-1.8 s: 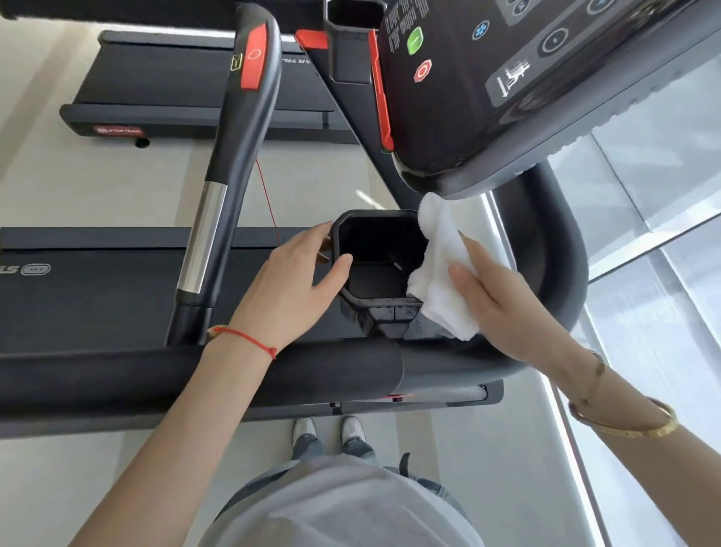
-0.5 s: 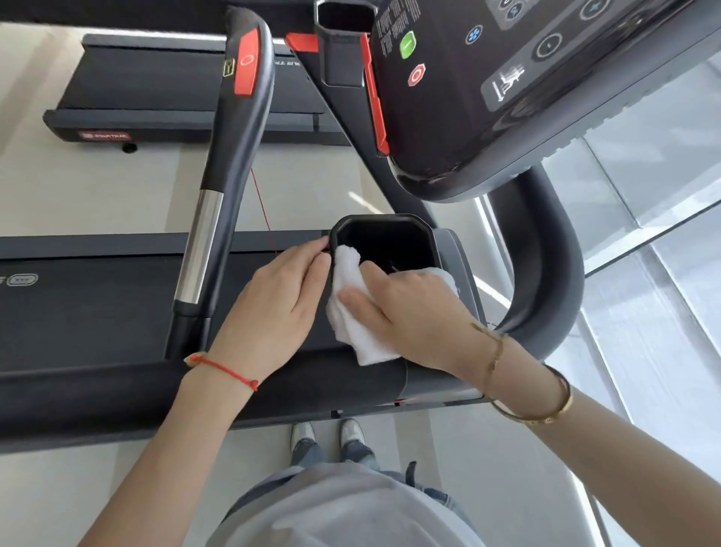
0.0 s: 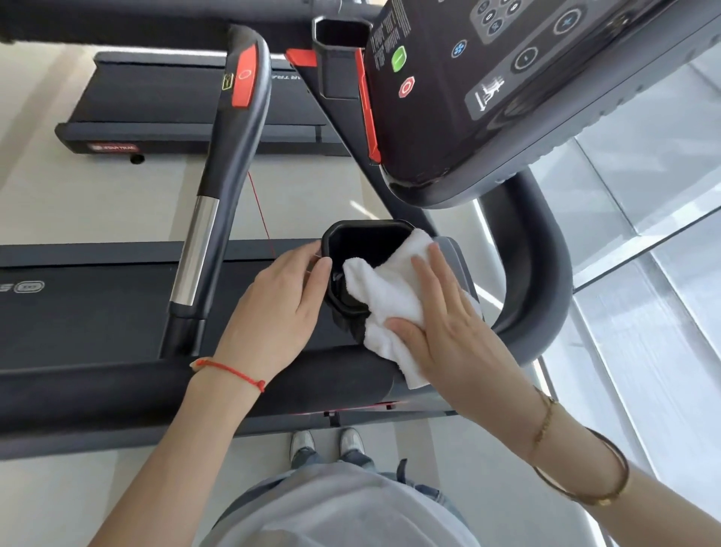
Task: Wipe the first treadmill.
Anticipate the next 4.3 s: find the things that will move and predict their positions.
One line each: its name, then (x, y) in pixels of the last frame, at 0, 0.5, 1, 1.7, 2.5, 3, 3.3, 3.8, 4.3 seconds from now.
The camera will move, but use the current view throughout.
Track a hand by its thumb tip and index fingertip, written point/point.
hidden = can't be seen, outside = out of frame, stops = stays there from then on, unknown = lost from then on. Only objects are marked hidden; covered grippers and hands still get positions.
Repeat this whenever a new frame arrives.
white cleaning cloth: (394, 299) (395, 258) (375, 265) (363, 266) (399, 259) (410, 277) (396, 260) (370, 263) (378, 263)
left hand: (323, 260)/(331, 246) (335, 268)/(330, 237) (340, 273)/(323, 232) (341, 270)/(327, 238) (340, 274)/(326, 233) stops
right hand: (391, 319)/(417, 257) (389, 262)/(410, 240) (373, 267)/(359, 209) (343, 244)/(326, 215) (392, 259)/(411, 242) (398, 282)/(422, 286) (390, 261)/(403, 227) (356, 248)/(348, 214) (376, 254)/(358, 209)

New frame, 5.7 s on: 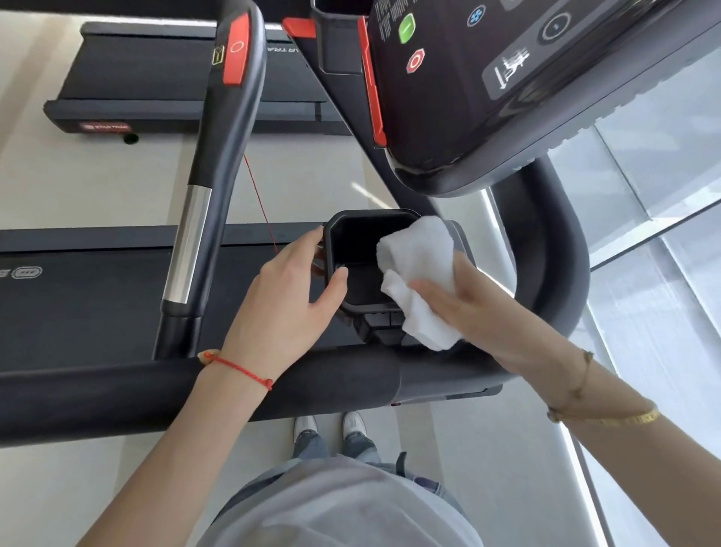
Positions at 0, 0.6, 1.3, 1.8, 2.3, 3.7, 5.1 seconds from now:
white cleaning cloth: (422, 274) (375, 308) (367, 306) (398, 304) (384, 306) (190, 403) outside
left hand: (342, 268)/(337, 229) (309, 250)/(320, 227) (321, 259)/(325, 227) (327, 265)/(327, 223) (334, 272)/(327, 224) (12, 393)/(38, 374) outside
right hand: (410, 278)/(422, 275) (367, 327)/(362, 287) (343, 293)/(365, 292) (392, 319)/(403, 283) (376, 323)/(377, 289) (153, 401)/(201, 349) outside

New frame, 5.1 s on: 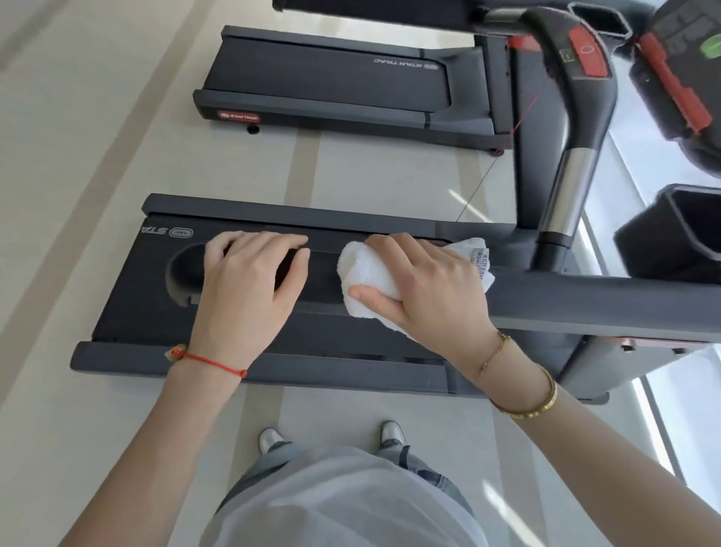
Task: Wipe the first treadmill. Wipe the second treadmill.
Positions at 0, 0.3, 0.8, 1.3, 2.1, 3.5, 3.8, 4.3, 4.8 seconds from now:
white cleaning cloth: (374, 276) (254, 268) (44, 297) outside outside outside outside outside outside
left hand: (300, 250)/(300, 246) (183, 247)/(194, 240) outside outside outside outside outside outside outside
right hand: (354, 274)/(381, 246) (224, 267)/(268, 235) outside/(49, 271) outside outside outside outside outside outside

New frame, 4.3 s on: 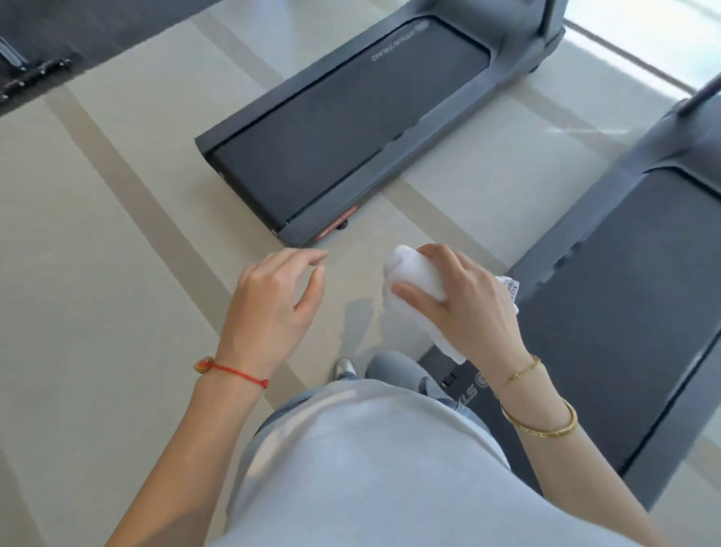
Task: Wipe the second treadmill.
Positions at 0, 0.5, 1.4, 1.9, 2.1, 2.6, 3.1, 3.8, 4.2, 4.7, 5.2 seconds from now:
white cleaning cloth: (419, 284) (484, 150) outside outside outside outside outside outside outside outside outside
left hand: (317, 271)/(322, 260) (412, 110)/(419, 109) outside outside outside outside outside outside outside outside outside
right hand: (398, 284)/(420, 258) (472, 132)/(493, 140) outside outside outside outside outside outside outside outside outside

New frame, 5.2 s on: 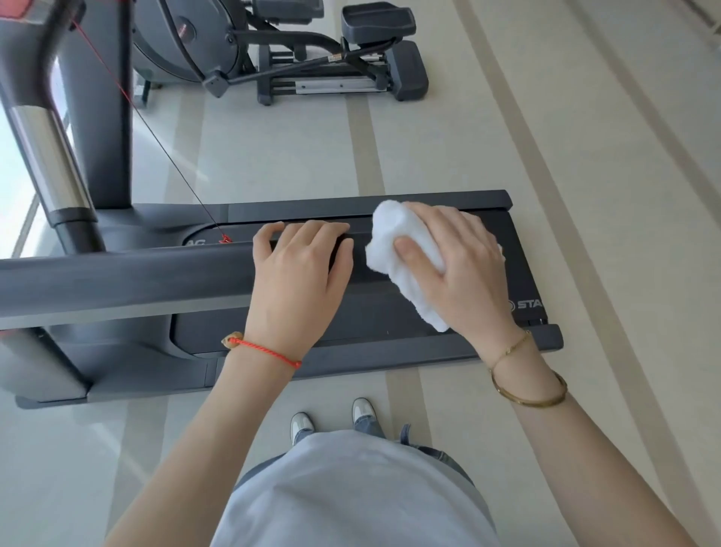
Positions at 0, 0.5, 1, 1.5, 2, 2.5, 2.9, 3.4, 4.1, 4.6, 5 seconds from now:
white cleaning cloth: (403, 254) (433, 255) (459, 239) (414, 240) (412, 232) (359, 245) (215, 251) (107, 257) (47, 274) (34, 269) outside
left hand: (338, 238)/(342, 233) (343, 235)/(347, 233) (342, 234)/(348, 234) (341, 234)/(349, 234) (342, 234)/(348, 234) (268, 247)/(275, 232) (155, 255)/(167, 244) outside/(14, 245) outside outside outside
right hand: (406, 235)/(408, 210) (446, 225)/(435, 230) (454, 204)/(433, 222) (398, 208)/(397, 229) (394, 204)/(412, 238) (351, 233)/(366, 222) (195, 233)/(232, 236) (85, 241)/(129, 233) (34, 268)/(48, 233) (12, 264)/(38, 230) outside

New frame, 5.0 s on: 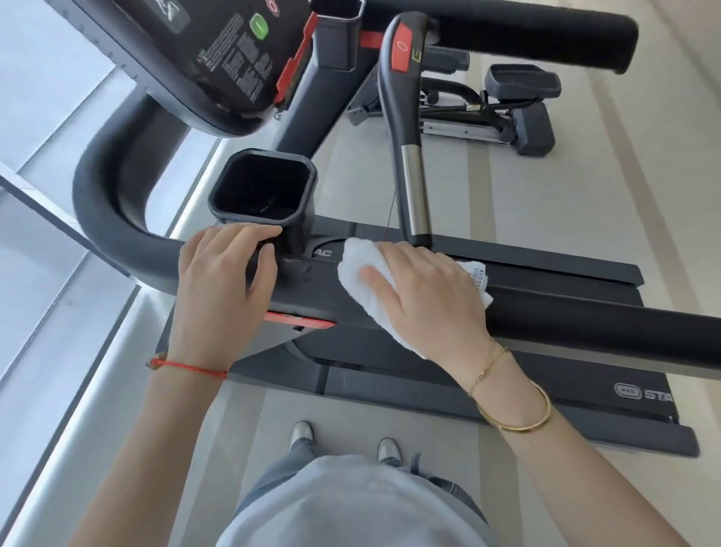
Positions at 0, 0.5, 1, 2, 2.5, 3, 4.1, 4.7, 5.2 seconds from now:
white cleaning cloth: (374, 280) (280, 271) (290, 272) (280, 273) (405, 285) (560, 310) (617, 316) (635, 327) outside
left hand: (262, 248)/(275, 234) (198, 237)/(212, 250) (196, 234)/(216, 251) (208, 237)/(224, 232) (357, 270)/(365, 272) (488, 282)/(485, 294) (495, 277)/(491, 289) (585, 298)/(574, 308) outside
right hand: (371, 264)/(381, 260) (278, 274)/(291, 243) (286, 264)/(304, 245) (278, 265)/(301, 243) (412, 272)/(425, 274) (566, 284)/(578, 308) (632, 292)/(635, 318) (643, 322)/(650, 301) outside

